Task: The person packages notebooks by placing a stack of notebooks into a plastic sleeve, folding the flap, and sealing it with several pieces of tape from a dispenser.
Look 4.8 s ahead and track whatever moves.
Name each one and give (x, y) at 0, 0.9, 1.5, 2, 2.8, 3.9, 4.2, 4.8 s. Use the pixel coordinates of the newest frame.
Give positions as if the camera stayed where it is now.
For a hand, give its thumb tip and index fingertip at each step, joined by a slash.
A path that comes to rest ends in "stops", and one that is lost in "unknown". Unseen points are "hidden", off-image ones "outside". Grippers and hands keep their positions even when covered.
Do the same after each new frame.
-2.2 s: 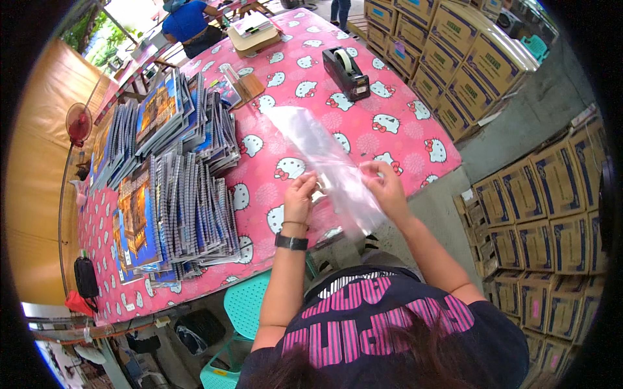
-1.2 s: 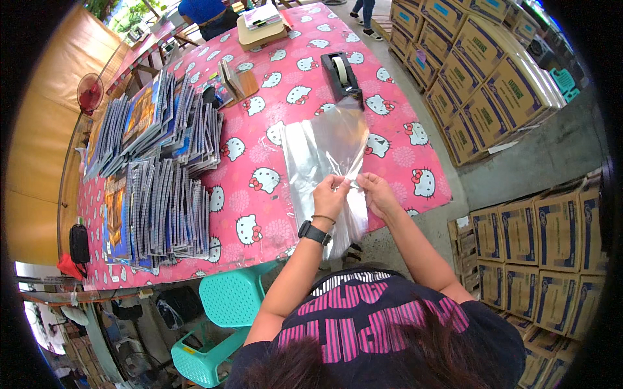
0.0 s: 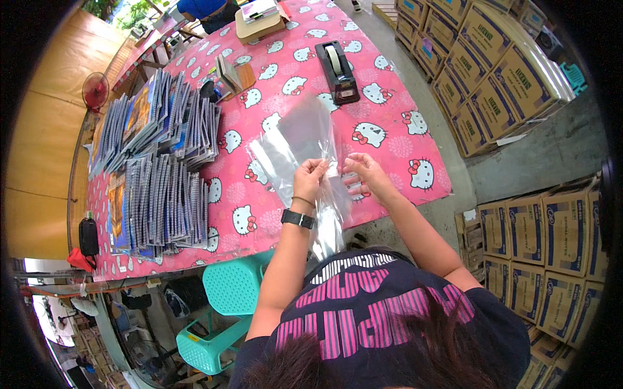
bundle of clear plastic sheets: (307, 170) (293, 187) (292, 189) (292, 190) (302, 181) (308, 157) (308, 157) (309, 174)
black tape dispenser: (337, 73) (337, 73) (337, 73) (337, 73) (337, 71) (435, 142) (430, 140) (417, 130)
small white sticker label: (332, 168) (290, 193) (289, 183) hidden hidden hidden hidden hidden
left hand: (325, 161)/(325, 162) (276, 183)/(286, 181) (282, 178)/(284, 178) (223, 198)/(224, 198) (327, 180)/(316, 157) (276, 118)/(254, 115) (281, 101)/(262, 97) (311, 179)/(296, 156)
right hand: (346, 163)/(350, 158) (292, 187)/(296, 174) (292, 184)/(298, 177) (378, 145)/(375, 146) (346, 97)/(364, 83) (434, 180)/(463, 181) (430, 179)/(457, 174) (413, 163)/(438, 154)

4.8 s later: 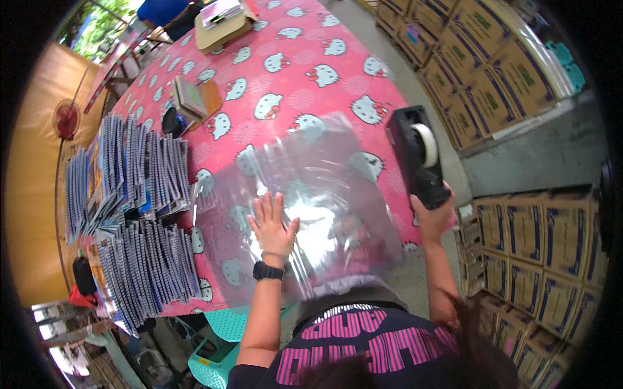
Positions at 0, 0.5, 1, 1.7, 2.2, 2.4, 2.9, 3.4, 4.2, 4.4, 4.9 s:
bundle of clear plastic sheets: (297, 214) (292, 220) (280, 215) stops
black tape dispenser: (419, 156) (411, 168) stops
small white sticker label: hidden hidden (254, 311) (236, 320) (221, 301) hidden hidden hidden hidden hidden hidden
left hand: (299, 219)/(279, 194) (284, 215)/(265, 195) (254, 315)/(247, 310) (238, 319)/(234, 317) (219, 302)/(218, 300) (193, 324)/(196, 322) (133, 301)/(142, 297) (151, 296)/(154, 300) (149, 308)/(151, 307) (171, 300)/(172, 300) (99, 307)/(94, 289)
right hand: (415, 195)/(443, 182) (419, 228)/(450, 203) (281, 336)/(261, 301) (247, 342)/(243, 314) (274, 348)/(266, 334) (285, 314)/(287, 311) (235, 325)/(233, 320) (229, 317)/(226, 309) (216, 310)/(214, 304) (213, 301)/(212, 294) (133, 270)/(140, 250)

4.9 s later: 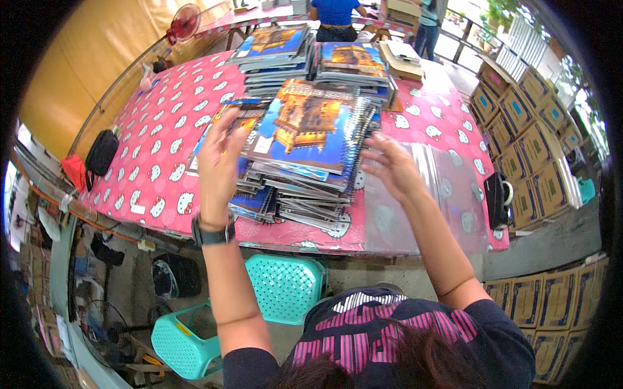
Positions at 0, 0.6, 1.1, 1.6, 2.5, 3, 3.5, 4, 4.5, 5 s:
stack of spiral notebooks: (307, 128) (303, 131) (335, 144) (457, 192) (442, 195) (437, 194) (436, 190) (439, 196) (442, 195) (437, 193)
spiral notebook with tower cover: hidden hidden hidden (314, 139) (314, 139) (356, 97) (416, 151) (433, 172) (403, 106) (293, 143)
left hand: (237, 133)/(233, 117) (274, 128)/(270, 125) (284, 135)/(279, 143) (446, 223)/(418, 175) (387, 136)/(370, 103) (347, 89)/(326, 81) (406, 159)/(404, 153) (413, 179)/(416, 172) (380, 100)/(368, 101) (269, 113)/(258, 109)
right hand: (382, 136)/(373, 134) (365, 129)/(344, 137) (371, 147)/(351, 152) (474, 226)/(465, 197) (452, 213)/(451, 199) (451, 213)/(451, 190) (450, 212)/(451, 187) (447, 217)/(447, 205) stops

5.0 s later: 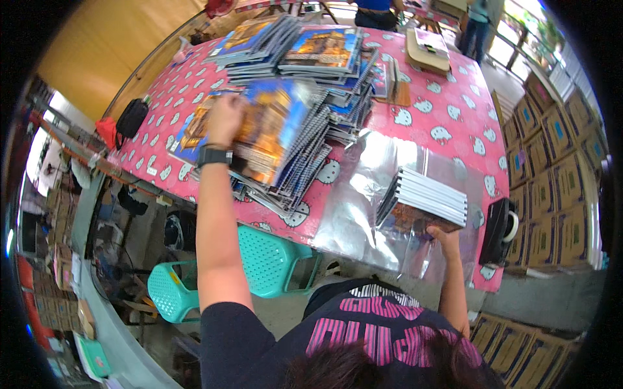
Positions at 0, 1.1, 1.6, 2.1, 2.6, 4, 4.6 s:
stack of spiral notebooks: (424, 204) (445, 244) (423, 229) (422, 207) (415, 204) stops
clear plastic wrapping sheet: hidden hidden hidden hidden (443, 216) (414, 211) (412, 210)
left hand: (242, 102)/(236, 98) (414, 211)/(424, 179) (400, 250)/(394, 207) (412, 205)/(408, 194) (410, 193)/(404, 193) (407, 214)/(388, 182) (404, 207)/(385, 188)
right hand: (429, 230)/(436, 217) (477, 242)/(464, 225) (423, 259)/(452, 229) (452, 232)/(460, 220) (468, 234)/(471, 234) (432, 213)/(443, 208) (414, 219)/(441, 204)

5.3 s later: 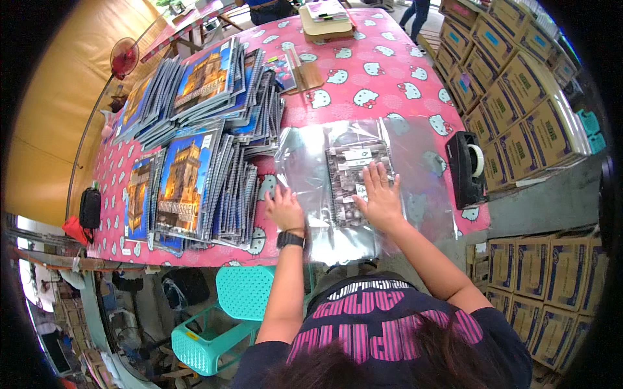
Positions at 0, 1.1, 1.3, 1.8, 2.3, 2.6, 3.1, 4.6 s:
clear plastic wrapping sheet: (341, 187) (353, 186) (359, 187) (361, 182) (360, 183) (358, 181) (359, 185) (365, 183)
left hand: (292, 194)/(284, 187) (327, 195)/(317, 176) (302, 194)/(299, 171) (347, 201)/(345, 176) (341, 191)/(336, 167) (339, 192)/(340, 168) (345, 191)/(344, 163) (364, 192)/(363, 165)
right hand: (354, 195)/(367, 167) (352, 179)/(364, 185) (359, 179)/(367, 186) (365, 182)/(359, 180) (383, 235)/(364, 196) (370, 229)/(360, 191) (363, 210)/(361, 164) (465, 219)/(464, 223)

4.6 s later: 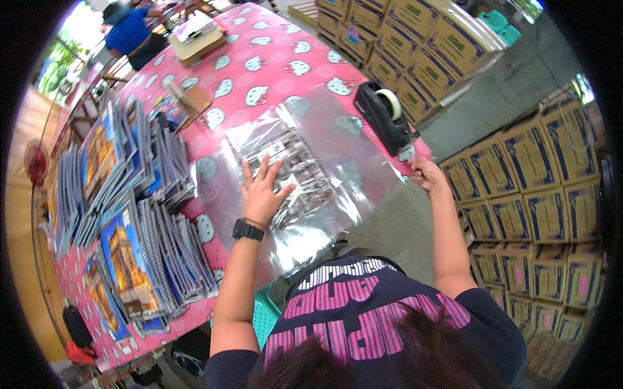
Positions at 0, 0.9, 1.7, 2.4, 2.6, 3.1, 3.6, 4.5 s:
stack of spiral notebooks: (289, 180) (284, 172) (290, 193) (281, 192) (280, 195) (288, 201) (296, 206) (296, 199)
clear plastic wrapping sheet: (289, 180) (284, 174) (288, 190) (280, 192) (279, 194) (284, 198) (293, 198) (293, 194)
left hand: (293, 189)/(279, 164) (261, 215)/(252, 193) (292, 220)/(244, 196) (278, 236)/(263, 208) (277, 251)/(269, 213) (271, 259)/(263, 215) (284, 257)/(301, 210) (285, 255)/(302, 208)
right hand: (403, 161)/(405, 165) (330, 176)/(326, 154) (316, 209)/(311, 153) (331, 200)/(309, 189) (337, 201)/(309, 195) (353, 225)/(304, 212) (347, 200)/(311, 180) (352, 151)/(354, 161)

